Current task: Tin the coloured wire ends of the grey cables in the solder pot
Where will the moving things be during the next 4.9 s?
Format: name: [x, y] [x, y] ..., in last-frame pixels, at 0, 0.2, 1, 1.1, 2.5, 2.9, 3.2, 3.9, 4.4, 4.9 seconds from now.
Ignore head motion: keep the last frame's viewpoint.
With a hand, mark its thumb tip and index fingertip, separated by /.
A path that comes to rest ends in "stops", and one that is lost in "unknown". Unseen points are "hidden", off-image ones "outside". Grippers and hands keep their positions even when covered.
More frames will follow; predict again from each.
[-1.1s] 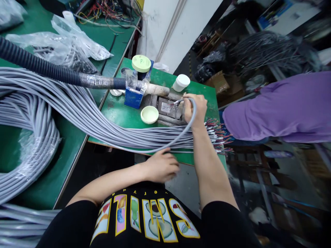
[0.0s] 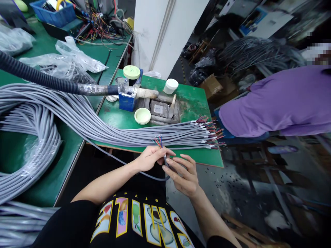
grey cable with coloured wire ends: [119, 161] [119, 161] [112, 159] [111, 159] [121, 154] [122, 156] [123, 158] [125, 161] [119, 157] [119, 157]
grey cable with coloured wire ends: hidden hidden hidden hidden hidden hidden hidden hidden [184, 160] [171, 136]
left hand: [167, 150]/[175, 158] [168, 149]/[174, 157] [162, 139]/[158, 140] [162, 137]/[158, 140] [165, 143]/[159, 145] [165, 143]/[156, 146] [165, 144]/[155, 147] [169, 160]/[171, 151] [175, 162]/[176, 157] [153, 137]/[153, 133]
right hand: [172, 170]/[163, 169] [174, 168]/[167, 166] [164, 158]/[161, 163] [163, 159]/[160, 164] [159, 148]/[156, 147] [159, 149]/[156, 150] [160, 150]/[158, 154] [178, 176]/[177, 179] [203, 157]/[196, 155] [201, 139]/[195, 138]

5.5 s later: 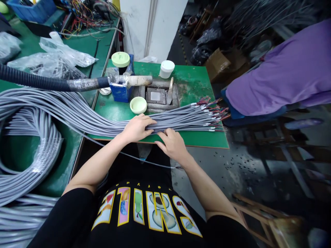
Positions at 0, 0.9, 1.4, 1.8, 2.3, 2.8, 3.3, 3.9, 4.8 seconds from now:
grey cable with coloured wire ends: hidden [157, 139] [168, 155] [151, 162] [148, 165] [147, 163] [148, 164] [151, 161] [161, 137]
left hand: [153, 129]/[156, 124] [153, 142]/[153, 141] [157, 154]/[159, 153] [173, 143]/[170, 142] [161, 131]/[157, 132] [159, 127]/[155, 128] [160, 128]/[156, 130] [167, 135]/[161, 139] [156, 131]/[154, 133]
right hand: [156, 142]/[158, 135] [155, 142]/[158, 139] [216, 142]/[204, 137] unknown

